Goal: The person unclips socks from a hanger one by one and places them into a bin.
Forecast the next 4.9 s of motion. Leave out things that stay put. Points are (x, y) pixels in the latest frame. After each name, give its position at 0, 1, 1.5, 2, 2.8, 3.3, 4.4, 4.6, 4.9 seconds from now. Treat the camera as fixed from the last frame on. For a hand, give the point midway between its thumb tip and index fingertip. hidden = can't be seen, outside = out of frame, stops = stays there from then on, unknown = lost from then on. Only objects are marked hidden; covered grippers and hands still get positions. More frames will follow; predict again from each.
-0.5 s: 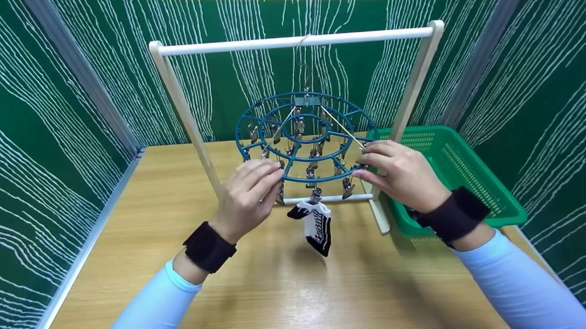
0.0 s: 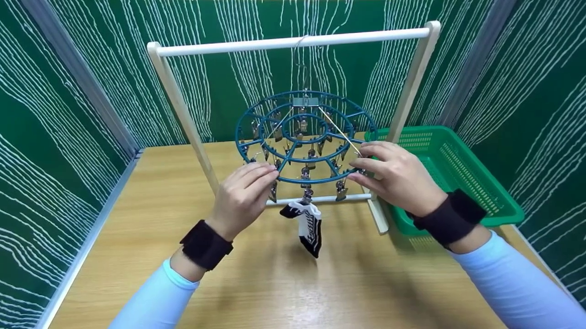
black and white patterned sock: (309, 226) (309, 226) (309, 226) (309, 226) (309, 226) (308, 225) (307, 223) (309, 223) (322, 234)
left hand: (288, 175) (313, 194) (319, 195) (317, 198) (318, 195) (318, 195) (315, 196) stops
right hand: (361, 171) (357, 173) (357, 174) (358, 176) (346, 214) (327, 223) (328, 226) (329, 223) (339, 214)

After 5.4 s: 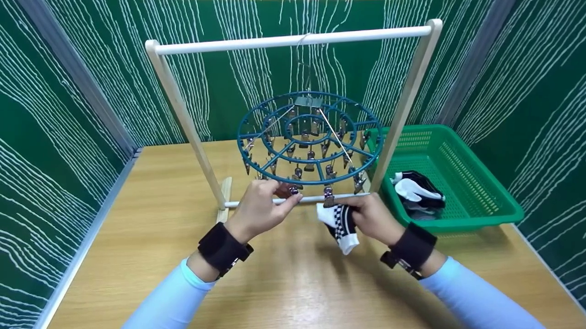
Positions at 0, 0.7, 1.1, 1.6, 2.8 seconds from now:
black and white patterned sock: (340, 226) (391, 198) (418, 174) (429, 160) hidden
right hand: (356, 205) (409, 180) (439, 156) (447, 146) (416, 180)

